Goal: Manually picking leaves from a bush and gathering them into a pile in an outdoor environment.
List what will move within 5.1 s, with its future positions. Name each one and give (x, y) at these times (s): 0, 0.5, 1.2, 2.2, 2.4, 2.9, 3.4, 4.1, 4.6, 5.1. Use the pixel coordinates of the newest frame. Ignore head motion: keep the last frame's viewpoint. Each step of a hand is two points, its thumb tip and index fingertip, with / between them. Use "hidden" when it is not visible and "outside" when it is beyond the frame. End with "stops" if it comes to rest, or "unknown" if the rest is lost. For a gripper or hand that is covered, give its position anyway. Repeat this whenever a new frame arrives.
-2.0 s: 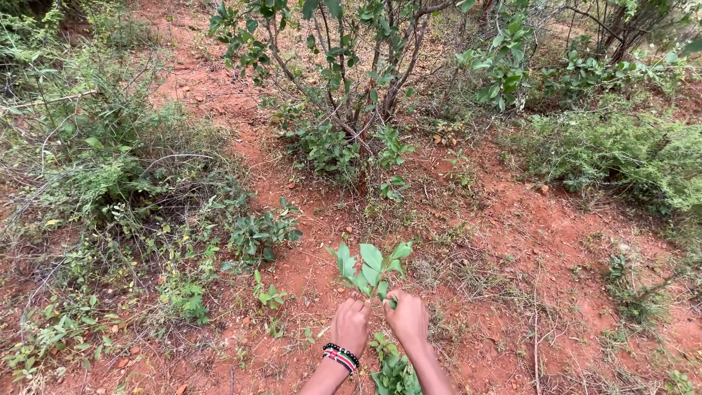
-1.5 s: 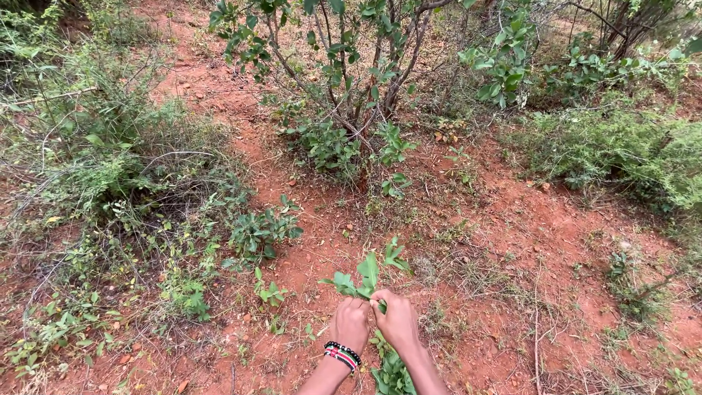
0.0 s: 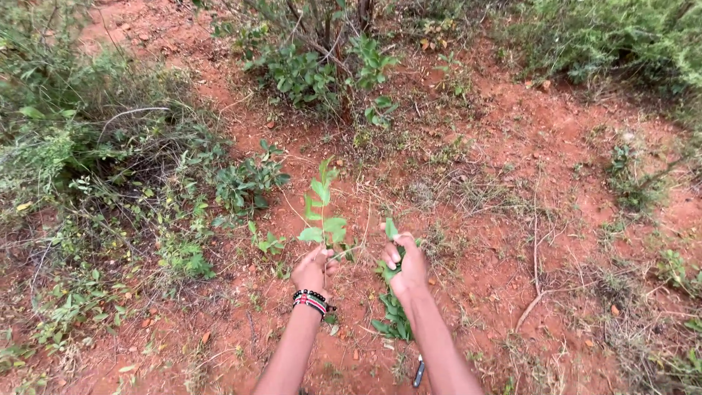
leafy green sprig: (325, 219) (346, 225) (356, 238) (354, 256) (357, 255) (358, 254) (367, 247) (380, 229) (393, 210) (380, 200)
handful of green leaves: (393, 250) (399, 255) (398, 277) (416, 291) (419, 287) hidden hidden hidden hidden hidden
left hand: (324, 251)/(324, 247) (346, 258)/(345, 254) (360, 268)/(356, 263) (355, 280)/(352, 276) (356, 278)/(354, 274) stops
right hand: (398, 237)/(401, 239) (402, 243)/(401, 229) (400, 267)/(398, 262) (426, 284)/(421, 283) (433, 280)/(426, 281) (426, 283)/(421, 287) (397, 251)/(386, 251) (396, 225)/(390, 226) (400, 197)/(396, 192) (382, 192)/(379, 180)

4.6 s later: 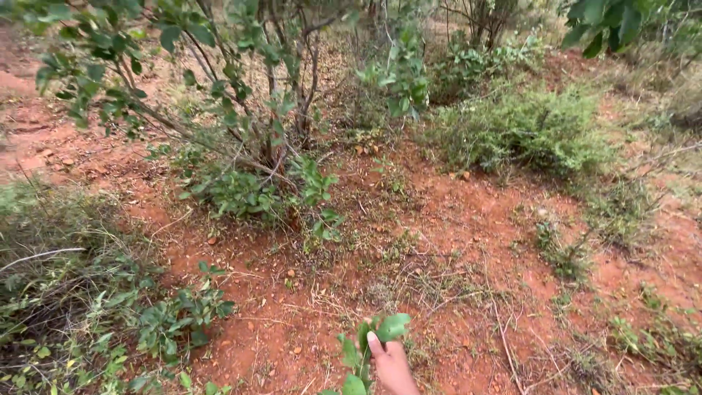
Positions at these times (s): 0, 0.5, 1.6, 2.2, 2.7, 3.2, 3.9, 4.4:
leafy green sprig: (363, 357) (346, 362) outside outside outside outside outside outside
right hand: (369, 338)/(363, 329) (348, 349)/(342, 330) (357, 384)/(357, 393) outside/(378, 355) outside outside outside outside

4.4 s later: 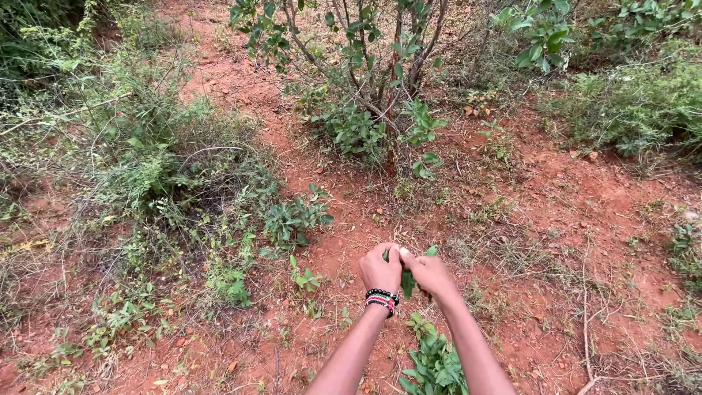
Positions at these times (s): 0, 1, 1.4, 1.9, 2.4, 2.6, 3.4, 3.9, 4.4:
leafy green sprig: (406, 279) (392, 289) (396, 287) (388, 293) (387, 303) (387, 303) (392, 308) (394, 300) (400, 297)
left hand: (394, 248)/(395, 246) (402, 262)/(400, 256) (398, 258)/(396, 255) (389, 253)/(388, 253) (385, 257)/(384, 255) (380, 256)/(379, 255) (391, 278)/(394, 277) (409, 271)/(410, 267) (406, 269)/(410, 266)
right hand: (404, 254)/(411, 277) (404, 275)/(406, 280) (400, 275)/(402, 274) (395, 282)/(401, 281) (395, 284)/(402, 284) (393, 291)/(398, 290) (405, 294)/(405, 291) (421, 268)/(417, 274) (422, 271)/(418, 274)

